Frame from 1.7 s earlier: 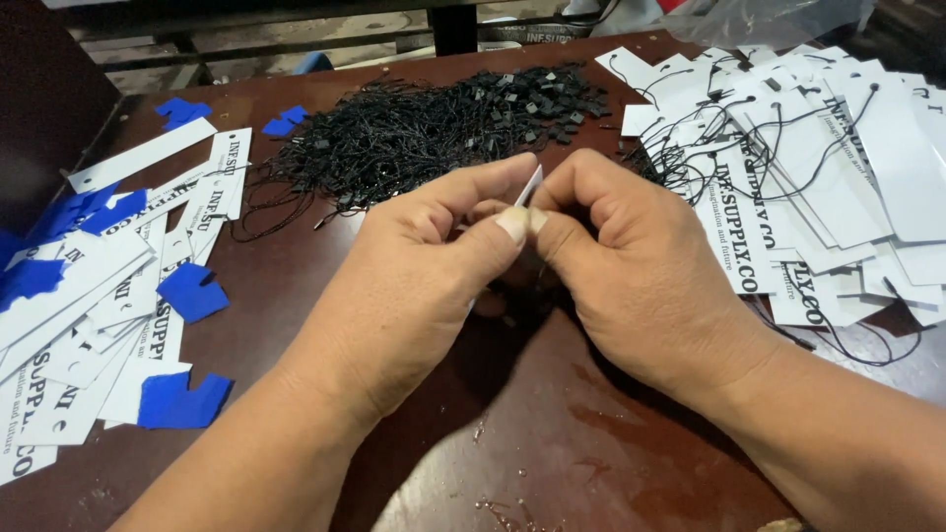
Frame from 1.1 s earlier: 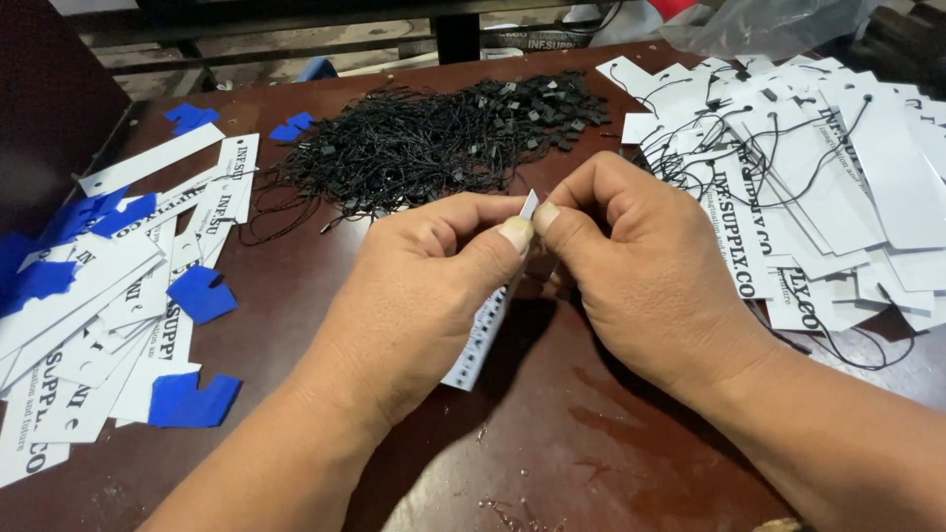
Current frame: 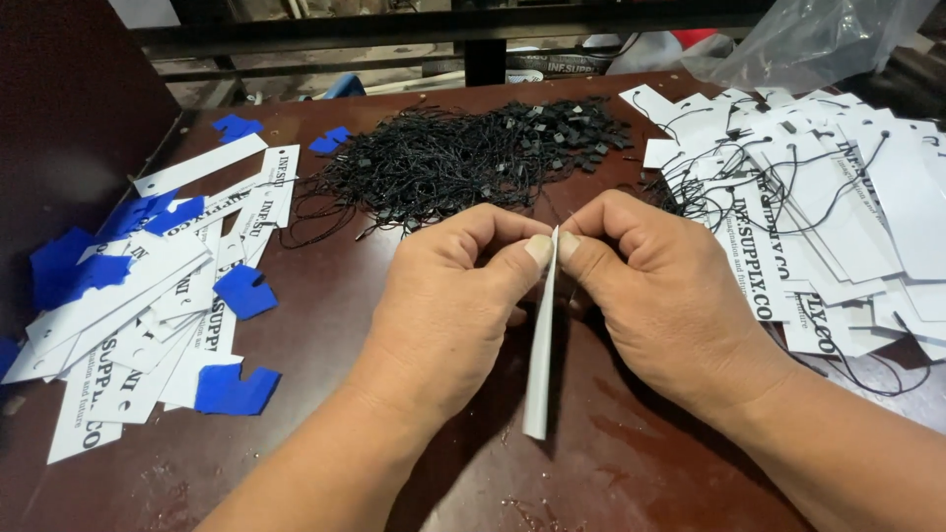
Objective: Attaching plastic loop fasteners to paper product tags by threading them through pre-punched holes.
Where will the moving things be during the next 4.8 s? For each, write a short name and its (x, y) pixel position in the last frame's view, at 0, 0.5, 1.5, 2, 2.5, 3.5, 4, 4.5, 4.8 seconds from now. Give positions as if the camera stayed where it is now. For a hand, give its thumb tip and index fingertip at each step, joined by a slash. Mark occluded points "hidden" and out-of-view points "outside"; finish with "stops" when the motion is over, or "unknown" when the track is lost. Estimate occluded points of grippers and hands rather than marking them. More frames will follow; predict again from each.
white paper tag: (544, 328) (562, 332) (583, 337) (588, 298) (615, 272) (722, 219) (796, 185) (847, 218) (847, 218)
black loop fastener: (563, 244) (546, 248) (530, 257) (511, 223) (582, 221) (666, 148) (709, 134) (765, 173) hidden
left hand: (547, 246)/(559, 253) (538, 248)/(543, 262) (498, 238)/(501, 262) (433, 188)/(455, 198) (500, 240)/(483, 273) (459, 220)/(447, 253) (490, 251)/(480, 272) (443, 220)/(451, 235) (409, 221)/(421, 203)
right hand: (562, 239)/(558, 267) (555, 240)/(560, 274) (540, 270)/(535, 285) (574, 234)/(572, 252) (615, 208)/(616, 226) (708, 150)/(700, 149) (766, 109)/(757, 101) unknown

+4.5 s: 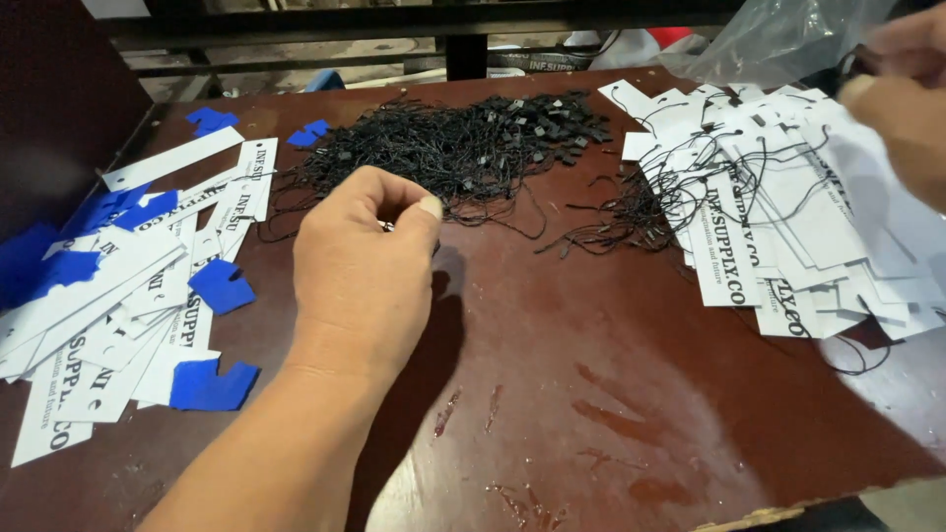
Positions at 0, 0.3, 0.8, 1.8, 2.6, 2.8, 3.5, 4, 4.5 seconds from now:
black loop fastener: hidden hidden hidden (538, 171) (569, 191) (543, 196) (508, 219) (477, 239) (478, 295)
left hand: (426, 209)/(434, 224) (392, 210)/(404, 193) (363, 211)/(374, 173) (387, 213)/(406, 202) (454, 220)/(468, 199) (521, 216)/(528, 142) (428, 176)/(430, 186) (471, 216)/(468, 189) (465, 241)/(485, 173)

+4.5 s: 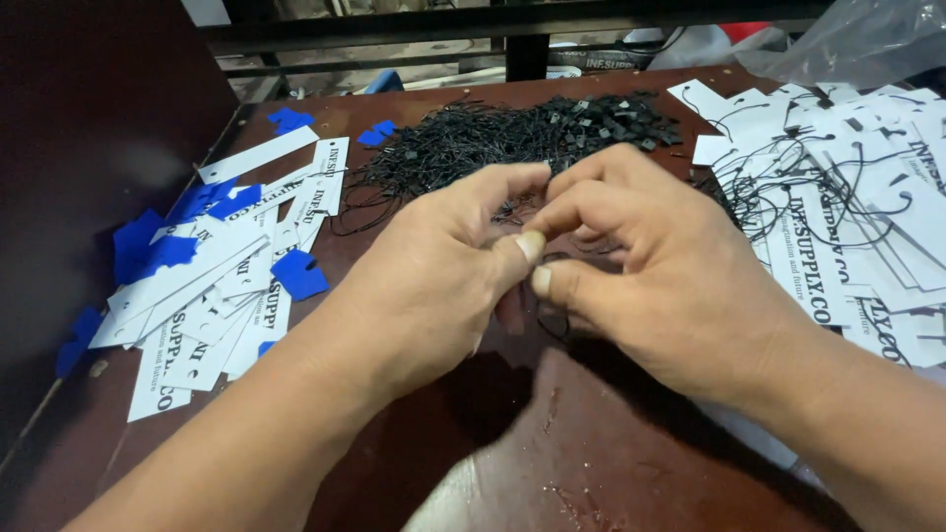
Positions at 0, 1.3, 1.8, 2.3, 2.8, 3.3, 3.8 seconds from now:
white paper tag: (189, 278) (241, 215) (380, 182) (222, 141) (435, 241) (553, 263) (538, 302)
black loop fastener: (544, 296) (550, 303) (554, 308) (556, 308) (557, 299) (587, 302) (587, 296)
left hand: (535, 241)/(554, 175) (191, 177)/(209, 146) (342, 197)/(339, 191) (188, 201)/(189, 168) (420, 269)/(449, 196) (551, 293)/(599, 231) (550, 227)/(569, 244)
right hand: (539, 277)/(523, 251) (542, 258)/(551, 283) (543, 262)/(552, 286) (546, 263)/(552, 288) (557, 248)/(562, 270) (576, 228)/(579, 246) (561, 230)/(565, 253)

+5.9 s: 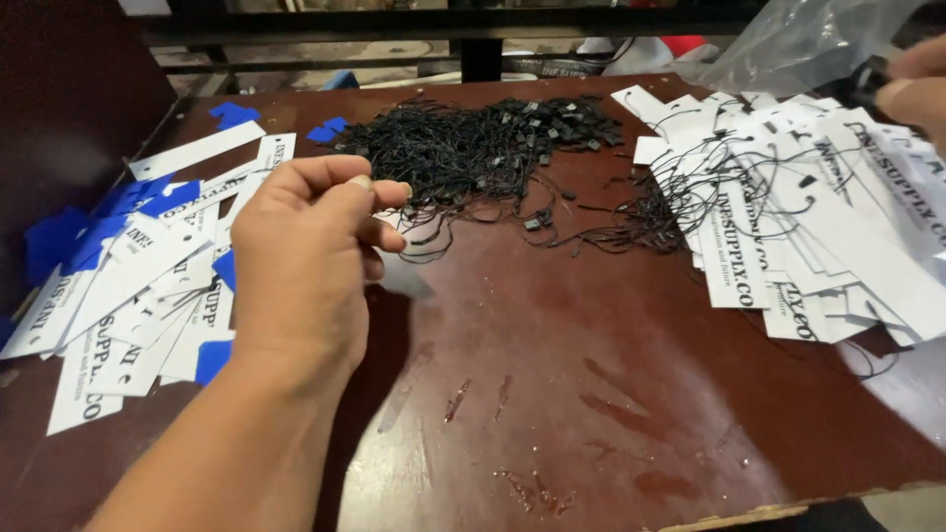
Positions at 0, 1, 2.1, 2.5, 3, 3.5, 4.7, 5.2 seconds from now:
white paper tag: (145, 263) (145, 263) (145, 263) (145, 263) (137, 257) (149, 235) (497, 290) (551, 306)
black loop fastener: hidden (531, 173) (521, 244) (502, 251) (524, 277) (526, 281) (528, 274) (519, 231)
left hand: (367, 191)/(359, 173) (440, 218)/(443, 174) (500, 181)/(477, 191) (511, 187)/(506, 197) (210, 233)/(135, 240) (87, 220)/(103, 219) (506, 225)/(520, 218) (500, 230)/(497, 242)

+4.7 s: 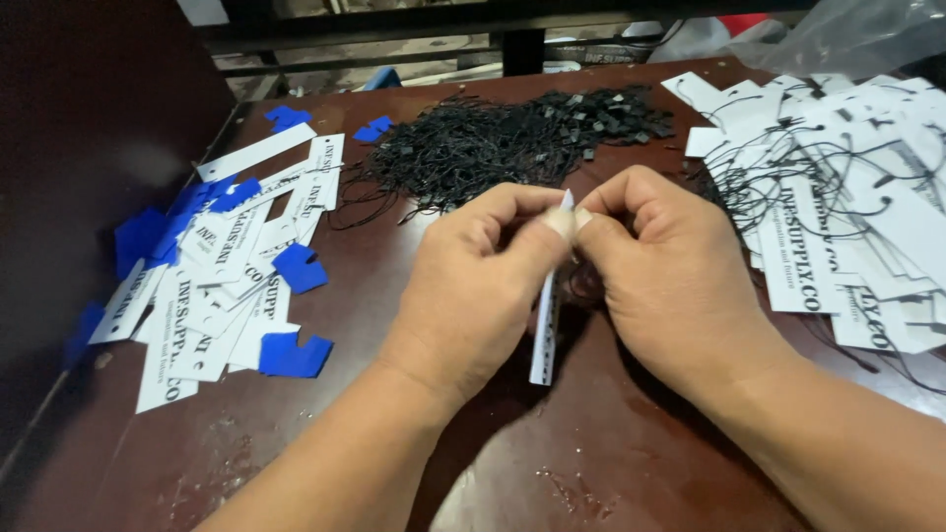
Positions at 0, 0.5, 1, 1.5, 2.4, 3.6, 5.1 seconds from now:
white paper tag: (553, 293) (606, 310) (598, 281) (833, 155) outside hidden hidden
black loop fastener: (579, 273) (572, 230) (548, 211) (767, 97) (854, 195) hidden hidden
left hand: (563, 226)/(576, 218) (555, 230)/(552, 243) (510, 203)/(507, 227) (465, 194)/(468, 219) (503, 215)/(509, 229) (502, 220)/(506, 188) (506, 218)/(510, 200)
right hand: (585, 228)/(580, 243) (562, 225)/(561, 254) (596, 208)/(584, 232) (830, 65)/(836, 93) outside (619, 173)/(604, 174) (642, 203)/(616, 154)

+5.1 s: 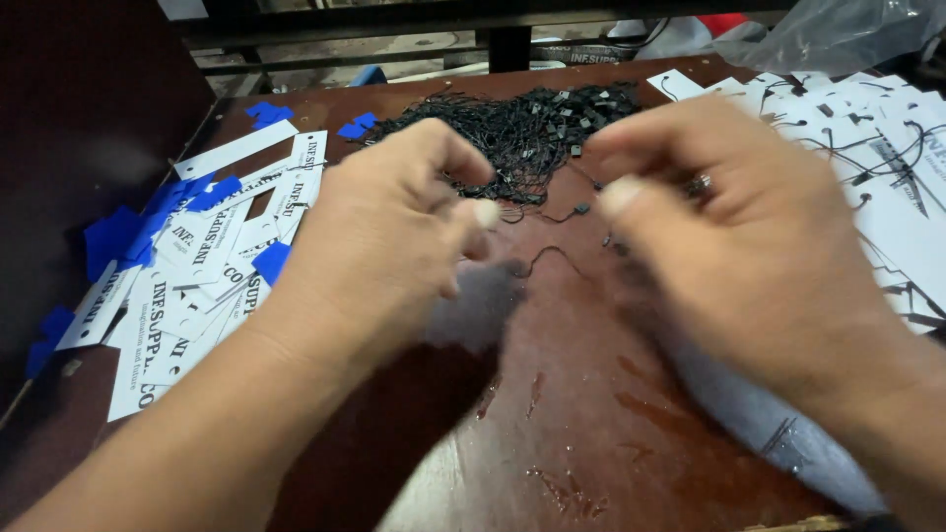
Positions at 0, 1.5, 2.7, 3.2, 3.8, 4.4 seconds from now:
black loop fastener: (550, 254) (560, 296) stops
left hand: (493, 209)/(496, 191) (224, 259)/(179, 275) (219, 275)/(182, 272) (229, 272)/(175, 283) (251, 260)/(166, 296) (269, 240)/(237, 223)
right hand: (630, 192)/(603, 143) (545, 252)/(553, 276) (541, 255)/(550, 279) stops

